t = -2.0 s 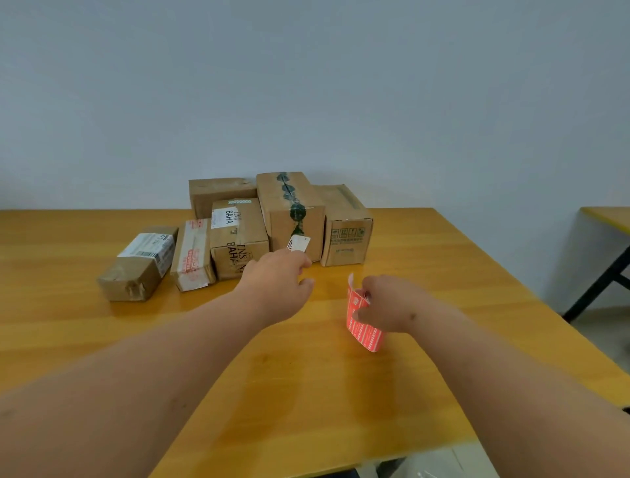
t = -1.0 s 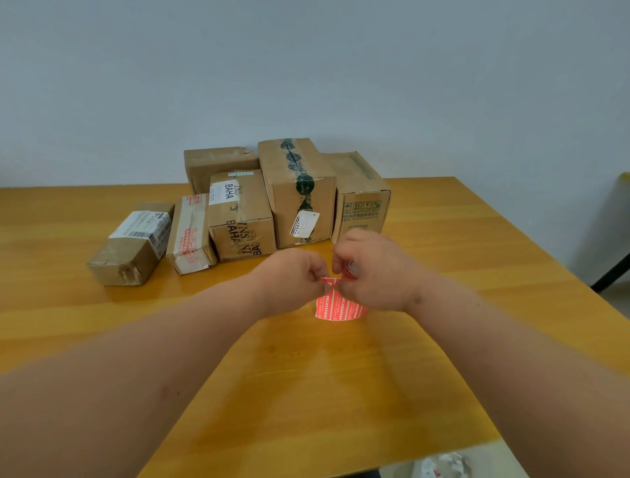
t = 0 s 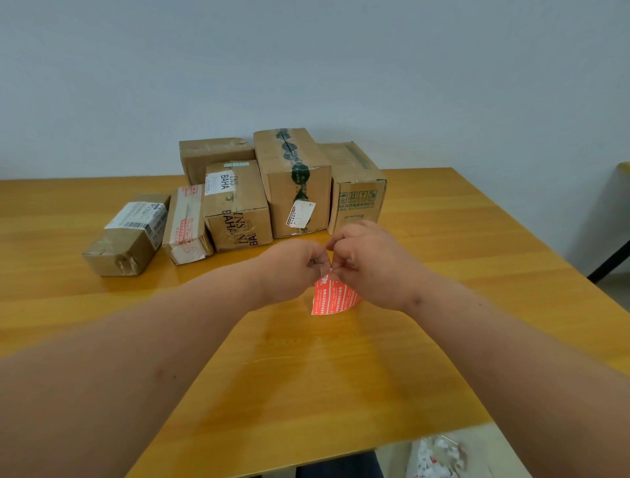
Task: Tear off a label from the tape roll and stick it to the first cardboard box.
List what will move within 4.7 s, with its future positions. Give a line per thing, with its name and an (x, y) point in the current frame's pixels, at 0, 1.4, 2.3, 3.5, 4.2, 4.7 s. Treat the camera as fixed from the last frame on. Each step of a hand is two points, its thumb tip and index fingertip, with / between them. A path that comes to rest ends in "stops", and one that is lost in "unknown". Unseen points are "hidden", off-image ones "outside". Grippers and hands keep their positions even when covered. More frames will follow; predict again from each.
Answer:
roll of red labels: (336, 297) (343, 283) (345, 282) (352, 286) stops
red label sticker: hidden hidden (326, 269) (336, 258) (339, 254) (322, 238)
left hand: (324, 267)/(328, 274) (339, 257)/(330, 268) (339, 260)/(338, 270) (349, 248)/(345, 265) (352, 254)/(342, 266) (330, 246)/(325, 252)
right hand: (330, 271)/(333, 271) (334, 270)/(334, 260) (332, 277)/(335, 267) (345, 270)/(349, 268) (343, 273)/(348, 273) (346, 273)/(350, 275)

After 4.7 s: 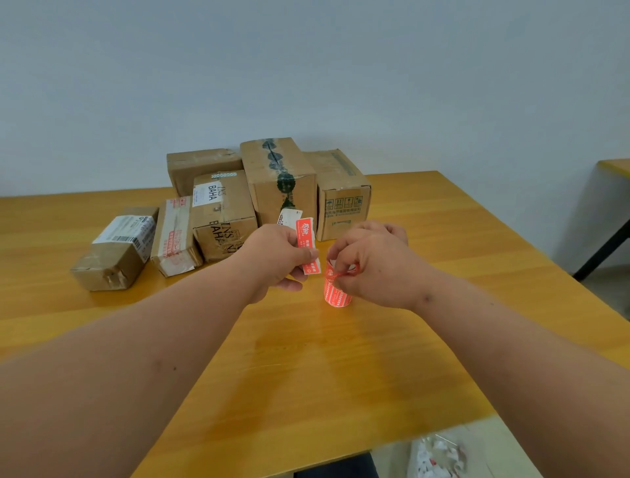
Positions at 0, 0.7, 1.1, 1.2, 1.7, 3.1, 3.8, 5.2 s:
small cardboard box with white shipping labels: (116, 249) (116, 249) (116, 249) (116, 249) (116, 249) (116, 249) (116, 249) (97, 261)
red label sticker: (308, 245) (298, 260) (276, 241) (264, 254) (247, 256) (245, 226) (250, 190) (88, 237)
white backing paper strip: hidden hidden hidden hidden hidden (324, 294) (308, 249) (315, 296)
left hand: (316, 253)/(312, 259) (308, 276)/(304, 277) (282, 258)/(275, 239) (273, 242)/(271, 237) (256, 244)/(263, 240) (220, 202)/(229, 214) (223, 175)/(233, 178) (43, 237)/(76, 253)
right hand: (332, 279)/(336, 281) (307, 228)/(312, 241) (294, 231)/(302, 248) (284, 234)/(296, 251) (268, 236)/(272, 252) (310, 266)/(330, 269) (293, 221)/(291, 224) (98, 291)/(96, 256)

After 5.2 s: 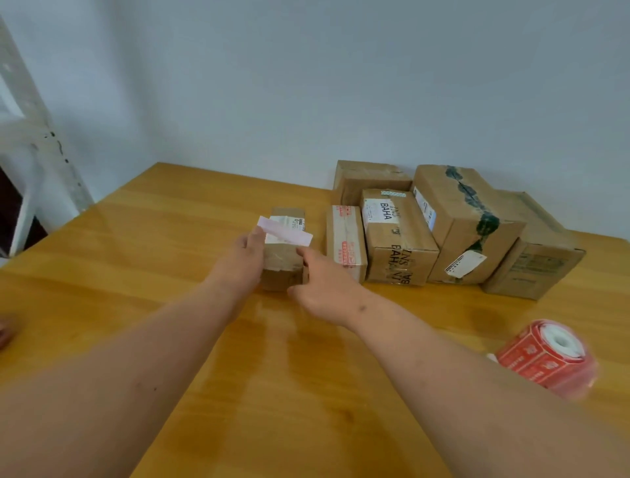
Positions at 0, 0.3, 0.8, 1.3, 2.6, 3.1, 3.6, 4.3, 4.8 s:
small cardboard box with white shipping labels: (282, 254) (300, 285) (341, 342) (349, 350) stops
red label sticker: (285, 232) (290, 251) (342, 298) (395, 303) (363, 330) (362, 342) (360, 344) stops
left hand: (258, 224)/(267, 241) (262, 244)/(270, 250) (309, 274)/(323, 291) (364, 281)/(377, 285) (340, 323)/(348, 309) (336, 332)/(345, 312) (332, 335)/(346, 308) (338, 337)/(345, 297) (325, 323)/(327, 296)
right hand: (289, 287)/(287, 251) (288, 318)/(320, 281) (401, 394)/(384, 317) (406, 297)/(390, 326) (379, 327)/(382, 329) (387, 351)/(384, 331) (387, 349)/(379, 328) (385, 347)/(381, 327) (395, 333)/(396, 333)

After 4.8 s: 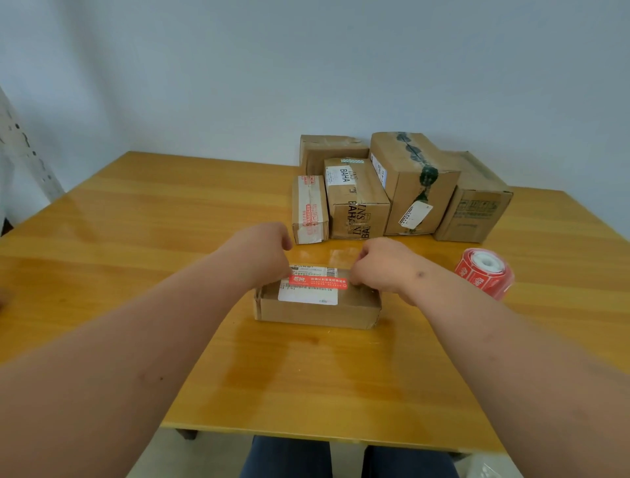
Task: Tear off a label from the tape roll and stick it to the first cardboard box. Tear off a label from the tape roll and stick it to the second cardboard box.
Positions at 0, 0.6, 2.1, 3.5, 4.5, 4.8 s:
roll of red labels: (483, 273) (483, 273) (483, 273) (483, 273) (484, 294) (477, 297)
left hand: (290, 269)/(292, 247) (311, 282)/(294, 251) (302, 283)/(296, 260) (386, 218)/(387, 224) (464, 277)/(462, 280) (459, 273)/(457, 280)
right hand: (351, 270)/(353, 273) (329, 284)/(350, 270) (323, 281)/(345, 273) (464, 233)/(443, 220) (464, 280)/(476, 278) (457, 276)/(467, 279)

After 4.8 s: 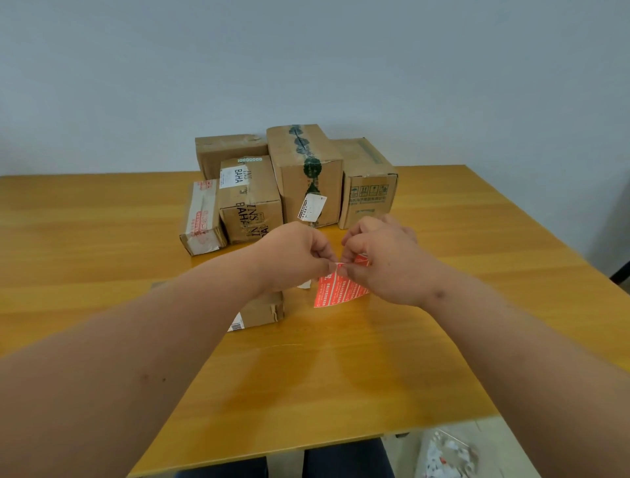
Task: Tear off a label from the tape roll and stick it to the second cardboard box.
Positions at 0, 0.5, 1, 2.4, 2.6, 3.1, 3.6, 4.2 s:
left hand: (336, 263)/(336, 270) (328, 263)/(332, 269) (328, 263)/(330, 269) (331, 255)/(330, 264) (335, 258)/(333, 261) (333, 250)/(330, 261) (326, 263)/(331, 255) (331, 269)/(331, 205)
right hand: (334, 267)/(341, 268) (331, 267)/(340, 271) (335, 267)/(344, 272) (326, 269)/(343, 263) (328, 266)/(349, 268) (329, 263)/(351, 266) (329, 268)/(354, 271) (334, 267)/(344, 268)

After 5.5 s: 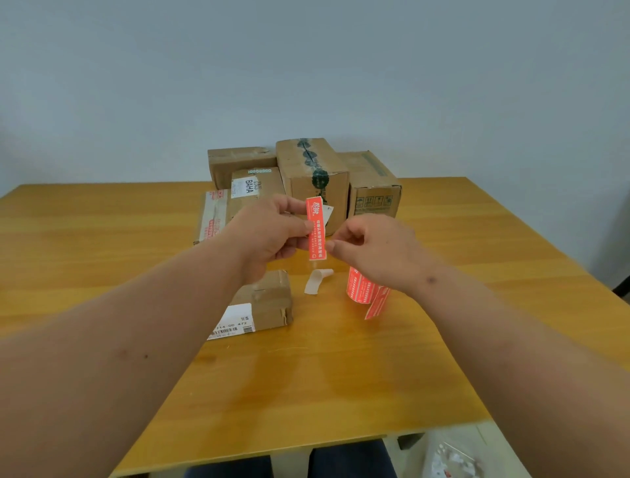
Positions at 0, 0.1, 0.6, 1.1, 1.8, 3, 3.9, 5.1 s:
red label sticker: (316, 229) (307, 225) (257, 233) (240, 234) (260, 217) (267, 254) (272, 251) (252, 245)
left hand: (312, 229)/(315, 214) (303, 225)/(305, 213) (254, 235)/(252, 220) (223, 237)/(218, 212) (247, 236)/(239, 223) (268, 248)/(272, 250) (276, 252)/(278, 250) (222, 225)/(233, 229)
right hand: (321, 238)/(330, 248) (313, 244)/(321, 254) (268, 242)/(270, 254) (256, 245)/(259, 255) (258, 250)/(266, 258) (259, 255)/(267, 263) (263, 250)/(273, 261) (329, 253)/(339, 264)

